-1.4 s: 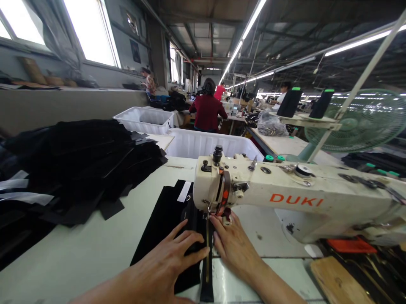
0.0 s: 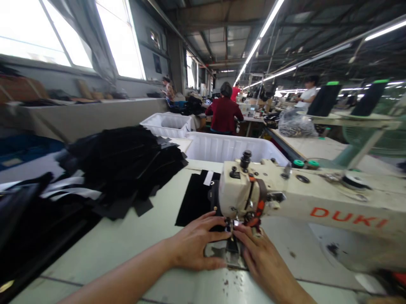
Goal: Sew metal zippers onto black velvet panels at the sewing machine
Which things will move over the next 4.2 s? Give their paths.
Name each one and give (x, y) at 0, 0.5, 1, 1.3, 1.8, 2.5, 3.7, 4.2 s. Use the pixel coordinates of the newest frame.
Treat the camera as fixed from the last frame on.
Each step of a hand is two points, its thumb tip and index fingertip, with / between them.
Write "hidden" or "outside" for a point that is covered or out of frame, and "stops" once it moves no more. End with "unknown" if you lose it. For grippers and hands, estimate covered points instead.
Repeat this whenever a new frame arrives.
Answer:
black velvet panel with leather tab and white label: (199, 201) (193, 257) (287, 268) (283, 271) (285, 277) outside (281, 283) (279, 279)
gold metal zipper on black tape: (232, 236) (203, 219) (244, 263) (237, 266) (238, 271) (242, 301) (237, 281) (236, 278)
plain black velvet panel: hidden hidden (115, 154) (115, 158) (114, 158) (193, 281) (196, 265) (195, 263)
left hand: (225, 269)/(234, 236) (206, 248)/(195, 247) (140, 169)/(134, 168) (142, 176)/(137, 181) (128, 165)/(121, 174) outside (223, 276)/(238, 247) (220, 280)/(241, 252)
right hand: (249, 248)/(232, 231) (227, 262)/(216, 251) (264, 286)/(253, 261) (250, 278)/(237, 257) (248, 280)/(236, 255) (243, 291)/(231, 263) (236, 246)/(230, 233) (237, 256)/(231, 241)

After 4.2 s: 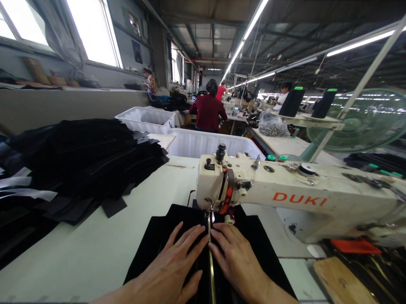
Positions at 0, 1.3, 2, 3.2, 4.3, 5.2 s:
black velvet panel with leather tab and white label: (249, 260) (246, 252) (247, 269) (259, 293) (254, 288) (255, 284)
gold metal zipper on black tape: (211, 266) (210, 259) (212, 262) (215, 271) (209, 276) (209, 272)
plain black velvet panel: (170, 258) (173, 247) (165, 264) (163, 279) (159, 280) (160, 274)
left hand: (196, 270)/(216, 241) (196, 256)/(215, 230) (200, 258)/(211, 232) outside outside outside
right hand: (214, 245)/(208, 232) (214, 231)/(208, 227) (213, 236)/(208, 228) outside outside outside

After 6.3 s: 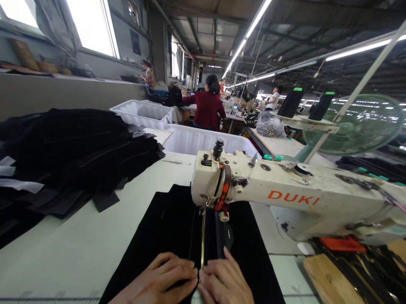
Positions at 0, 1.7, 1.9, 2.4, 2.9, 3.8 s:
black velvet panel with leather tab and white label: (241, 252) (238, 216) (240, 216) (241, 215) (241, 215) (237, 213)
gold metal zipper on black tape: (203, 241) (204, 215) (205, 214) (203, 214) (201, 212) (202, 211)
plain black velvet panel: (162, 245) (173, 202) (172, 202) (169, 201) (169, 199) (170, 194)
left hand: (187, 296)/(210, 281) (193, 239)/(205, 226) (191, 235)/(204, 226) (191, 232)/(206, 226) (189, 230)/(204, 226) (191, 227)/(207, 218)
right hand: (205, 275)/(199, 280) (209, 209)/(209, 211) (212, 215)/(211, 210) (206, 220)/(204, 220) (206, 218)/(204, 219) (210, 217)/(205, 217)

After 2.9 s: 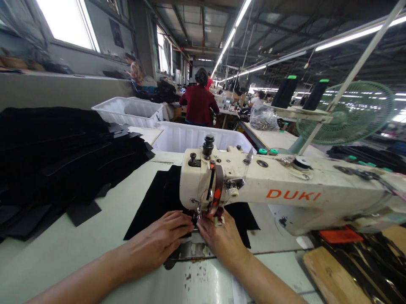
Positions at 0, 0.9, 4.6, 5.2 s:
black velvet panel with leather tab and white label: (238, 215) (234, 214) outside outside
gold metal zipper on black tape: (195, 216) (196, 215) outside outside
plain black velvet panel: (159, 204) (159, 199) outside outside
left hand: (182, 237)/(199, 231) (185, 233)/(202, 222) outside/(162, 272) outside/(162, 271)
right hand: (201, 221)/(199, 222) (205, 221)/(199, 220) outside outside

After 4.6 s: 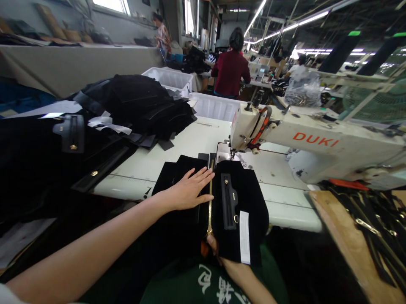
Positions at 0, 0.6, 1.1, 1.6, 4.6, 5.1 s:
black velvet panel with leather tab and white label: (240, 207) (238, 211) (238, 211) hidden (214, 128) (214, 128)
gold metal zipper on black tape: (211, 201) (211, 198) (211, 196) (210, 193) (217, 114) (217, 114)
gold metal zipper on black tape: hidden hidden hidden hidden (395, 238) (398, 251)
left hand: (213, 198)/(216, 176) (210, 215)/(216, 176) (207, 212)/(217, 174) (208, 211)/(212, 174) unknown
right hand: (211, 236)/(204, 227) (217, 227)/(208, 230) (227, 265)/(219, 249) unknown

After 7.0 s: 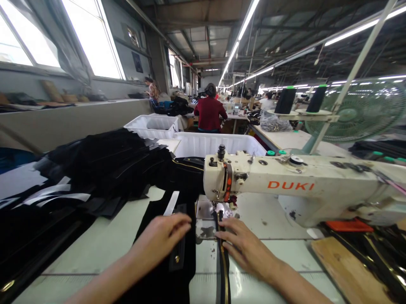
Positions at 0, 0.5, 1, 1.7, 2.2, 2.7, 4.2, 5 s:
black velvet panel with leather tab and white label: (164, 245) (178, 246) (187, 245) (188, 244) (190, 244) (189, 239) (184, 249) (183, 253)
gold metal zipper on black tape: (223, 262) (222, 253) (223, 248) (222, 245) (222, 245) (221, 242) (220, 257) (224, 265)
left hand: (191, 228)/(194, 226) (194, 207)/(195, 211) (213, 252)/(218, 225) (210, 245)/(218, 219) (209, 242)/(219, 217) (207, 240)/(220, 216) (219, 296)/(221, 243) (197, 290)/(219, 265)
right hand: (227, 245)/(216, 238) (226, 243)/(216, 230) (225, 246)/(216, 228) (225, 245)/(217, 229) (225, 245)/(216, 230) (225, 235)/(216, 219) (240, 274)/(222, 250) outside/(214, 290)

